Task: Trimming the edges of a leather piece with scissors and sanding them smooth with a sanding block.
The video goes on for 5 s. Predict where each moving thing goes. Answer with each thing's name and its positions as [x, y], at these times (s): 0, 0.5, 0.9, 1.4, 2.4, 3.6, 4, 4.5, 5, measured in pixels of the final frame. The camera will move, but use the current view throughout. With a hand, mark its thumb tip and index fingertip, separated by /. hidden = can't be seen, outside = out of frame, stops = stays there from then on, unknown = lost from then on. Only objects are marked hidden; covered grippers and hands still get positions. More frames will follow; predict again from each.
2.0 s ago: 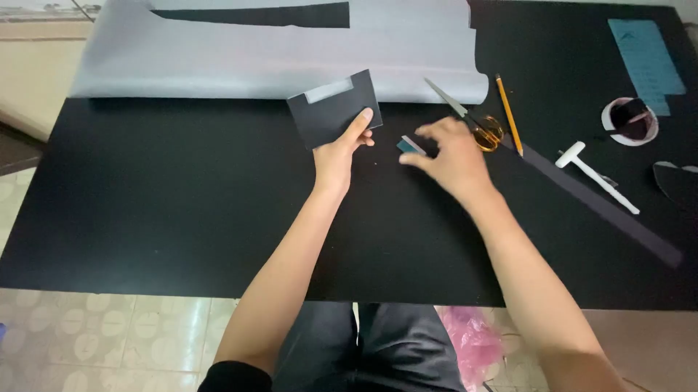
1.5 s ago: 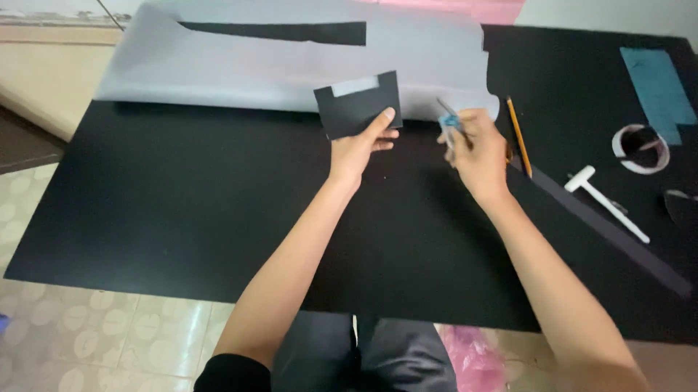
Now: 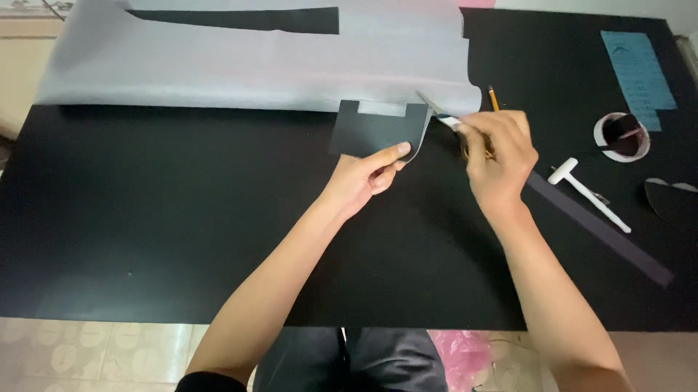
small blue and white sandpaper piece: [449, 122] [418, 156] [415, 165] [447, 132] [431, 151] [455, 148] [487, 118] [433, 140] [442, 136]
left hand: [402, 151]/[402, 169] [403, 154]/[400, 171] [404, 153]/[399, 173] [403, 162]/[396, 181] [406, 155]/[405, 167] [411, 165]/[400, 185] [412, 160]/[409, 175] [416, 154]/[411, 185] [401, 138]/[391, 171]
right hand: [465, 118]/[461, 123] [426, 150]/[427, 160] [422, 157]/[425, 166] [458, 128]/[459, 140] [447, 133]/[434, 148] [487, 138]/[466, 143] [482, 119]/[487, 124] [430, 143]/[426, 150] [444, 137]/[439, 134]

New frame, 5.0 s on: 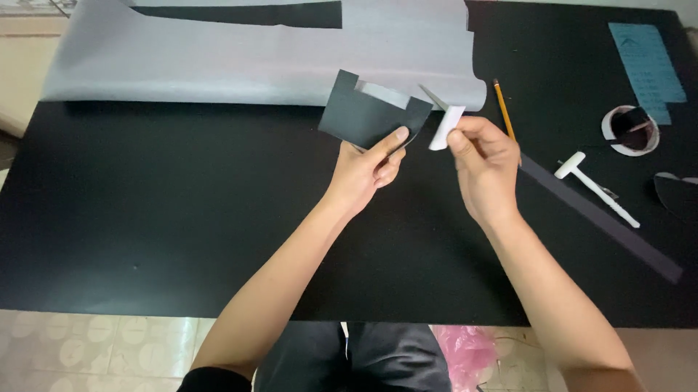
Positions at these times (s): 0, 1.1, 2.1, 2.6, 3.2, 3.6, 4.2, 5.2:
small blue and white sandpaper piece: [446, 127] [430, 126] [431, 131] [426, 136] [418, 141] [417, 143] [428, 139] [416, 144]
left hand: [405, 130]/[394, 163] [418, 131]/[416, 149] [412, 137]/[400, 109] [403, 134]/[399, 117] [404, 137]/[398, 125] [407, 140]/[400, 124] [407, 138]/[393, 106] [404, 137]/[396, 111]
right hand: [448, 129]/[443, 126] [423, 127]/[433, 117] [424, 134]/[452, 102] [407, 153]/[424, 112] [410, 158]/[418, 126] [410, 158]/[422, 123] [412, 151]/[421, 134] [415, 147]/[417, 121]

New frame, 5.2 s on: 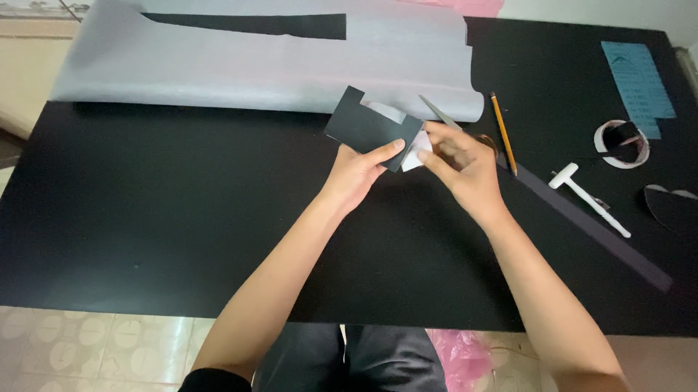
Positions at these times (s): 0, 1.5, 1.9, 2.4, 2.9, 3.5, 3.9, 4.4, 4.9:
black notched leather piece: [373, 128] [371, 129] [378, 134] [382, 136] [383, 134] [384, 133] [378, 126] [360, 120] [383, 131]
small blue and white sandpaper piece: [417, 151] [420, 141] [419, 145] [428, 140] [439, 133] [438, 127] [444, 124] [448, 129] [443, 139]
left hand: [405, 145]/[398, 119] [404, 140]/[397, 119] [404, 147]/[402, 145] [402, 151]/[402, 153] [397, 147]/[394, 150] [397, 152]/[394, 154] [407, 140]/[400, 144] [397, 130]/[390, 124] [416, 145]/[410, 130]
right hand: [415, 155]/[418, 130] [428, 144]/[433, 143] [412, 163]/[412, 166] [430, 162]/[418, 158] [456, 139]/[450, 148] [450, 134]/[448, 138] [458, 137]/[441, 130] [455, 132]/[460, 143] [447, 132]/[443, 137]

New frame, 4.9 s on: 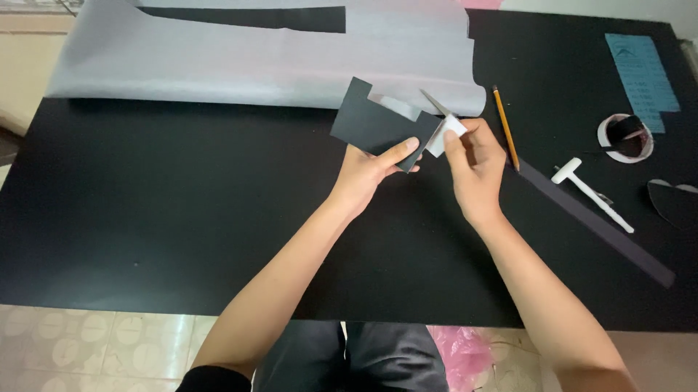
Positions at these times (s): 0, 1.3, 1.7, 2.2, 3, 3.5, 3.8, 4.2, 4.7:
black notched leather piece: [384, 126] [365, 117] [365, 117] [368, 118] [379, 127] [374, 126] stops
small blue and white sandpaper piece: [445, 135] [402, 168] [425, 145] [406, 177] [421, 142] [422, 142] [415, 145] [410, 147] [404, 152]
left hand: [418, 141]/[411, 126] [398, 130]/[386, 155] [401, 129]/[392, 151] [401, 134]/[391, 155] [399, 135]/[388, 147] [401, 136]/[389, 155] stops
right hand: [449, 127]/[445, 133] [397, 177]/[402, 182] [424, 156]/[425, 161] [409, 184]/[410, 188] [427, 152]/[424, 152] [431, 153]/[431, 157] [420, 156]/[420, 159] [422, 155]/[414, 156] [415, 160]/[406, 159]

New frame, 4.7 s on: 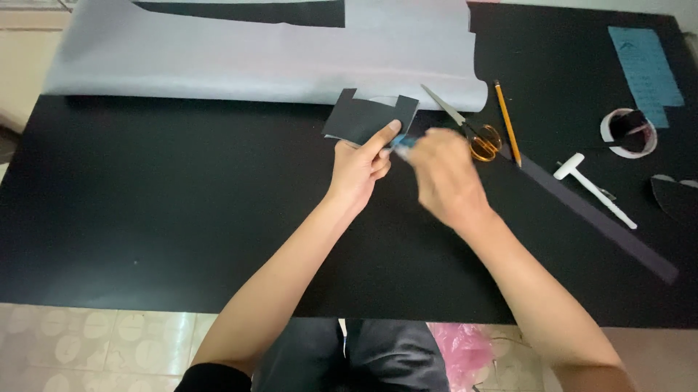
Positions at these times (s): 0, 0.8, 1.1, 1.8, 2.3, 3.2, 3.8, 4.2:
black notched leather piece: [370, 118] [387, 123] [392, 124] [384, 131] [376, 125] stops
small blue and white sandpaper piece: [404, 146] [434, 129] [464, 108] [436, 129] [440, 126] [427, 133] [412, 138] [420, 135]
left hand: [397, 131]/[388, 149] [407, 138]/[377, 154] [415, 143]/[385, 157] [424, 136]/[419, 159] [410, 129]/[401, 145] [408, 128]/[395, 140] stops
right hand: [414, 154]/[405, 153] [448, 135]/[438, 140] [468, 119]/[461, 123] [428, 133]/[429, 135] [443, 126]/[438, 130] [433, 142]/[431, 146] [421, 144]/[423, 147] [424, 142]/[425, 145]

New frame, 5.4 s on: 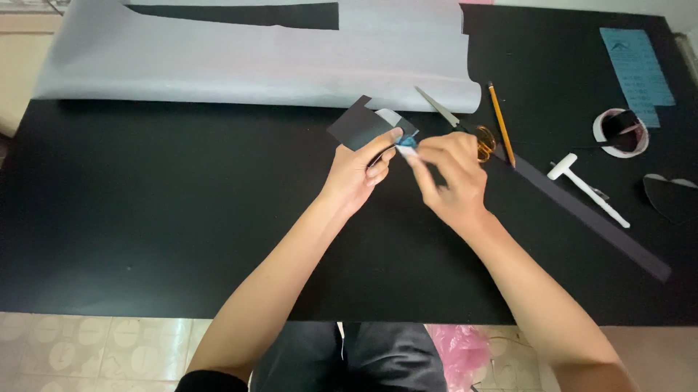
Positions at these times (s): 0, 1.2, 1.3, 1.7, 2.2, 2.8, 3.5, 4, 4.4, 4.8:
small blue and white sandpaper piece: [406, 146] [437, 131] [408, 150] [443, 124] [409, 151] [406, 154] [440, 129] [425, 137] [438, 129] [419, 154]
left hand: [398, 133]/[390, 141] [402, 131]/[371, 151] [401, 132]/[374, 151] [404, 134]/[381, 156] [400, 135]/[373, 152] [399, 132]/[374, 154] [400, 131]/[368, 151] [399, 137]/[371, 153] stops
right hand: [410, 154]/[414, 156] [443, 137]/[438, 142] [418, 153]/[418, 158] [449, 131]/[446, 140] [428, 150]/[419, 160] [426, 154]/[417, 164] [468, 116]/[446, 131] [442, 133]/[433, 146] [454, 124]/[441, 134] [444, 145]/[419, 155]

